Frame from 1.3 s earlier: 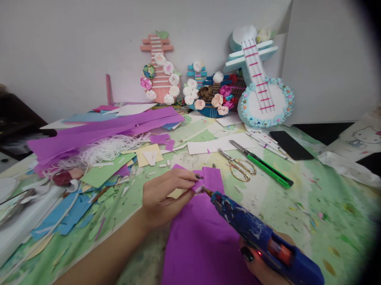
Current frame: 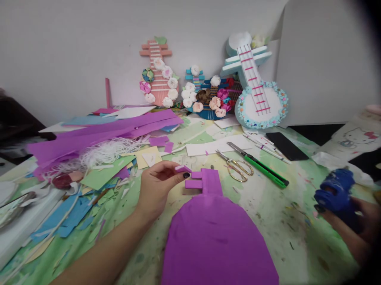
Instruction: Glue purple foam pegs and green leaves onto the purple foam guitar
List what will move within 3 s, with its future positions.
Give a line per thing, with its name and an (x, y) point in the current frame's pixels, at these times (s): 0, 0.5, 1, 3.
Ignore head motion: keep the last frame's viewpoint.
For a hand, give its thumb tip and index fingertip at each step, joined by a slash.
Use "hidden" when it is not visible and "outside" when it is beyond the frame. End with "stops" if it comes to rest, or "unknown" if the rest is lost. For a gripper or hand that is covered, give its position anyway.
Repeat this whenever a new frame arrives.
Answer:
short purple foam peg: (183, 169) (191, 172) (197, 176) (240, 171)
left hand: (189, 173)/(184, 169) (194, 176)/(193, 173) (203, 184)/(197, 180) unknown

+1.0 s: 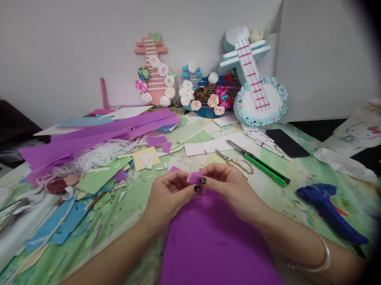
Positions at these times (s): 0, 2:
short purple foam peg: (195, 178) (240, 172)
right hand: (200, 178)/(200, 177) (244, 169)/(242, 170)

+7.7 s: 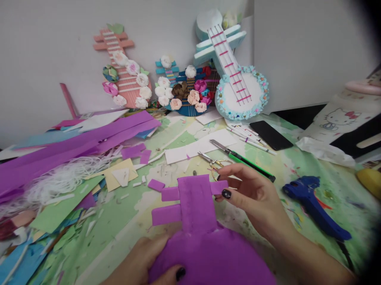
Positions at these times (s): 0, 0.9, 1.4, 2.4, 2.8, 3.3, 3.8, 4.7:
purple foam guitar: (205, 255) (206, 268) (202, 265) (200, 263) (200, 263) (200, 262) (197, 255) (196, 265)
short purple foam peg: (219, 188) (213, 185) (212, 191) (211, 191) (211, 191) (211, 191) (202, 183) (202, 187)
left hand: (183, 269)/(190, 225) (199, 177)/(198, 185) (202, 186)/(199, 193) (200, 187)/(199, 195) (199, 187)/(198, 195) (200, 187)/(198, 195) (194, 180)/(190, 186) (155, 176)/(157, 170)
right hand: (222, 191)/(222, 177) (216, 186)/(211, 182) (212, 191)/(213, 188) (209, 193)/(212, 190) (210, 192)/(212, 189) (209, 192)/(211, 190) (225, 167)/(225, 173) (226, 170)/(221, 167)

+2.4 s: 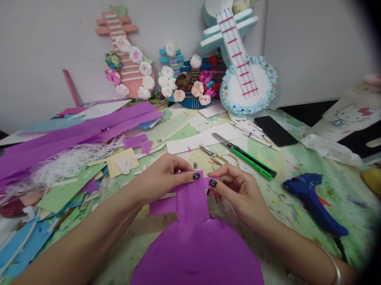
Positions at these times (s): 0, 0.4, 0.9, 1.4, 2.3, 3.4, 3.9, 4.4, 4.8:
purple foam guitar: (196, 248) (197, 248) (197, 247) (194, 240) (193, 249) stops
blue hot glue gun: (311, 198) (311, 198) (311, 198) (311, 198) (311, 198) hidden hidden (368, 219) (307, 240)
short purple foam peg: (211, 182) (211, 182) (211, 182) (202, 174) (202, 178) stops
longer purple foam peg: (157, 175) (157, 175) (157, 175) (157, 175) (157, 175) (161, 145) (150, 134) (180, 154) (192, 170)
left hand: (200, 177)/(198, 185) (199, 177)/(198, 185) (200, 177)/(198, 185) (194, 171)/(190, 177) (156, 165)/(158, 160) (163, 148)/(165, 146) (146, 136)/(146, 122) (178, 165)/(172, 155) (189, 179)/(183, 170)
right hand: (209, 183)/(211, 181) (209, 182)/(212, 180) (209, 182)/(211, 180) (226, 159)/(226, 165) (227, 163)/(222, 159) unknown

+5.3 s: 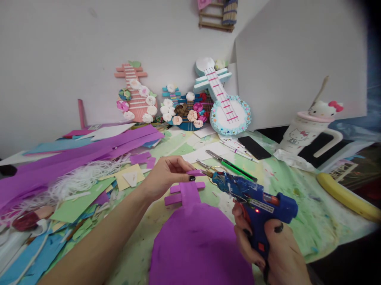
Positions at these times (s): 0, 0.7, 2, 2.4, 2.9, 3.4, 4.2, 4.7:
blue hot glue gun: (257, 204) (259, 203) (291, 196) stops
longer purple foam peg: (195, 173) (195, 172) (189, 161) (198, 169) (208, 165) (211, 166) (216, 163) (215, 169)
left hand: (195, 179)/(189, 173) (194, 178)/(188, 173) (193, 170)/(188, 166) (201, 177)/(197, 176) (188, 183)/(191, 180) (184, 194)/(187, 197) (134, 158)/(126, 155) (165, 160)/(162, 160)
right hand: (270, 218)/(235, 212) (271, 217)/(236, 214) (283, 197)/(288, 191) (206, 181)/(203, 173) (210, 169)/(211, 169) (214, 169)/(215, 169) (219, 165)/(219, 166) (218, 170)/(218, 170)

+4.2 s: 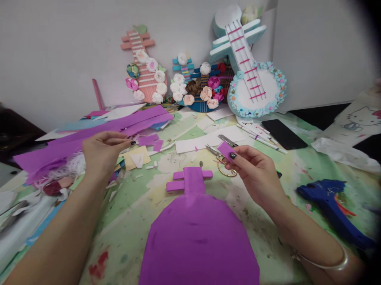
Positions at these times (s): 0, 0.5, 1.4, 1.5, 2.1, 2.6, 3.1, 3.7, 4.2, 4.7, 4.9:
longer purple foam peg: (227, 151) (225, 158) (217, 182) (217, 181) (215, 183) stops
left hand: (134, 139)/(127, 136) (168, 144)/(166, 143) (193, 166)/(196, 170) stops
right hand: (231, 154)/(231, 155) (229, 160)/(230, 160) (221, 180)/(223, 183) (221, 180)/(222, 183) (217, 181)/(220, 186) (216, 180)/(218, 185) (216, 181)/(218, 186) (215, 182)/(217, 188) stops

